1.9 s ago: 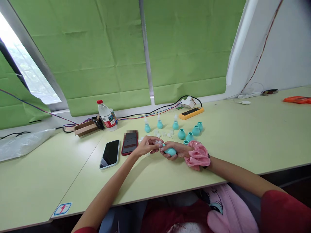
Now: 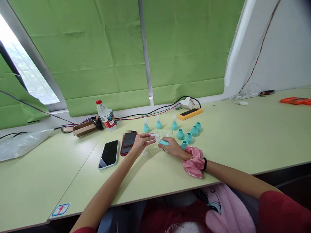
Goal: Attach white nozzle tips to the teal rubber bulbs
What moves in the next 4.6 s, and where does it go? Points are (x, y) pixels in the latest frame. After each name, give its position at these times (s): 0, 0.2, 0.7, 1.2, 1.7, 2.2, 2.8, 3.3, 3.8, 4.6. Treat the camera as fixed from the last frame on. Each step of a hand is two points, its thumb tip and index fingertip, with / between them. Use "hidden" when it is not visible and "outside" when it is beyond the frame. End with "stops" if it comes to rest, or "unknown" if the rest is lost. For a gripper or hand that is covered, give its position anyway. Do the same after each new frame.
teal rubber bulb: (165, 144) (165, 143) (164, 144) (167, 148) (168, 149) (168, 147) (184, 116) (185, 128) stops
white nozzle tip: (152, 136) (152, 136) (153, 137) (155, 138) (156, 138) (156, 135) (186, 108) (186, 120) stops
left hand: (154, 138)/(154, 135) (154, 138)/(155, 136) (154, 139)/(155, 136) (154, 137)/(156, 136) (154, 136)/(157, 136) (152, 132)/(158, 131) (149, 158)/(152, 149) (149, 141)/(151, 140) (157, 149)/(161, 142) (156, 145)/(156, 138)
right hand: (160, 145)/(162, 147) (160, 145)/(162, 147) (161, 145)/(163, 145) (159, 145)/(162, 148) (160, 144)/(162, 148) (161, 136)/(158, 142) (184, 113)/(185, 111) (183, 126)/(186, 119) (171, 129)/(170, 119) (158, 146)/(159, 134)

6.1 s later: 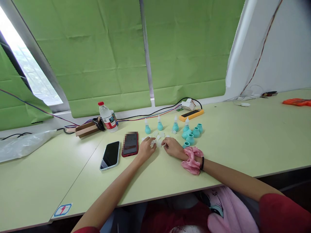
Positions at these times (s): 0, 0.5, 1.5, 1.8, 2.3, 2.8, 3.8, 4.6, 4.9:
left hand: (154, 144)/(157, 139) (159, 147)/(160, 144) (159, 146)/(159, 142) (160, 146)/(158, 142) (159, 142)/(157, 139) (159, 142)/(158, 140) (160, 144)/(158, 139) (160, 150)/(159, 143) (160, 147)/(158, 145)
right hand: (166, 146)/(162, 146) (163, 144)/(159, 144) (162, 145)/(158, 143) (161, 145)/(157, 143) (160, 147)/(157, 139) (161, 147)/(156, 138) (161, 145)/(158, 140) (160, 147)/(158, 143) (160, 147)/(156, 143)

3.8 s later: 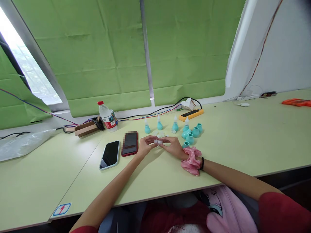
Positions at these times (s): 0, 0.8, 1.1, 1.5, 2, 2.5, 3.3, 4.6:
teal rubber bulb: (186, 145) (186, 145) (186, 145) (186, 145) (182, 146) (178, 148) (162, 150) (151, 146)
left hand: (159, 144)/(158, 138) (160, 150)/(158, 143) (159, 146)/(158, 145) (159, 144)/(156, 144) (154, 137)/(157, 139) (154, 138)/(158, 139) (162, 152)/(163, 139) (156, 141)/(155, 146)
right hand: (160, 144)/(158, 140) (160, 146)/(157, 142) (159, 147)/(156, 142) (160, 147)/(157, 140) (173, 152)/(169, 145) (178, 150)/(169, 149) (162, 144)/(162, 134) (161, 149)/(159, 146)

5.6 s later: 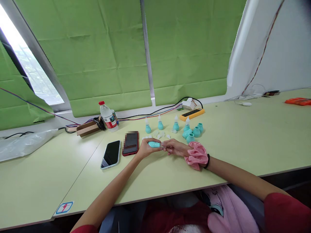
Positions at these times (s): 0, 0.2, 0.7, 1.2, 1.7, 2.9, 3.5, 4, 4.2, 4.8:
teal rubber bulb: (154, 144) (154, 142) (151, 141) (151, 142) (151, 143) (151, 143) (155, 147) (157, 148) (157, 146) (174, 138)
clear plastic collar: (163, 146) (162, 140) (159, 139) (159, 139) (158, 141) (160, 143) (162, 145) (163, 144) (163, 142) (175, 132)
white nozzle tip: hidden hidden (165, 139) (163, 139) (162, 142) (164, 143) (165, 144) (166, 143) (166, 140) (175, 127)
left hand: (163, 149)/(162, 144) (162, 143)/(160, 139) (159, 143)/(156, 139) (160, 142)/(157, 140) (159, 143)/(157, 141) (160, 147)/(158, 142) (162, 149)/(160, 144) (162, 148)/(161, 143) (162, 147)/(161, 140) (161, 151)/(164, 144)
right hand: (162, 145)/(161, 147) (162, 139)/(160, 137) (164, 146)/(162, 144) (164, 141)/(162, 135) (165, 140)/(161, 137) (164, 138)/(172, 147) (165, 139)/(173, 148) (164, 138)/(170, 147) (164, 135)/(167, 145) (171, 128)/(176, 130)

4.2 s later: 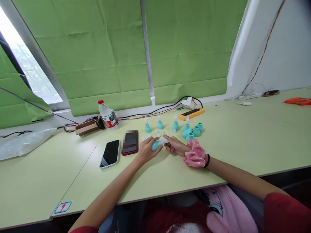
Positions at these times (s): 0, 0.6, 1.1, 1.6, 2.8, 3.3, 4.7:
teal rubber bulb: (156, 146) (173, 138) stops
clear plastic collar: (162, 142) (174, 131) stops
white nozzle tip: (165, 140) (175, 127) (173, 127) stops
left hand: (161, 147)/(160, 139) (161, 150)/(163, 144) (159, 149)/(163, 144) (160, 148)/(161, 140) (154, 147)/(159, 145) (160, 149)/(162, 142) (149, 166)/(154, 149)
right hand: (163, 135)/(166, 145) (170, 128)/(176, 130) (172, 128)/(172, 127) (172, 126)/(172, 130) (167, 146)/(158, 142) (167, 146)/(162, 146) (164, 146)/(162, 148)

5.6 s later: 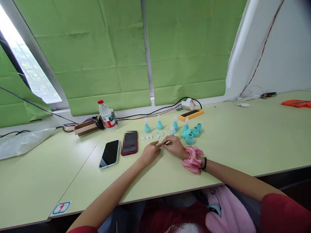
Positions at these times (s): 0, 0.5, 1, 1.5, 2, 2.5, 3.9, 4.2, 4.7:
teal rubber bulb: (190, 138) (190, 138) (190, 138) (190, 138) (190, 138) (190, 138) (186, 140) (165, 152) (164, 152)
clear plastic collar: (158, 146) (159, 148) (160, 148) (161, 149) (159, 149) (158, 148) (157, 148) (156, 139) (162, 143)
left hand: (160, 149)/(163, 146) (161, 150)/(161, 149) (158, 151)/(160, 151) (159, 151)/(161, 151) (158, 151)/(159, 149) (158, 151)/(159, 148) (156, 150)/(160, 147) (156, 143)/(156, 135) (161, 145)/(160, 137)
right hand: (164, 145)/(161, 146) (164, 145)/(162, 145) (163, 145)/(161, 144) (162, 146)/(159, 144) (164, 148)/(158, 147) (163, 153)/(158, 153) (186, 141)/(183, 141) (168, 151)/(167, 149) (161, 148)/(160, 142)

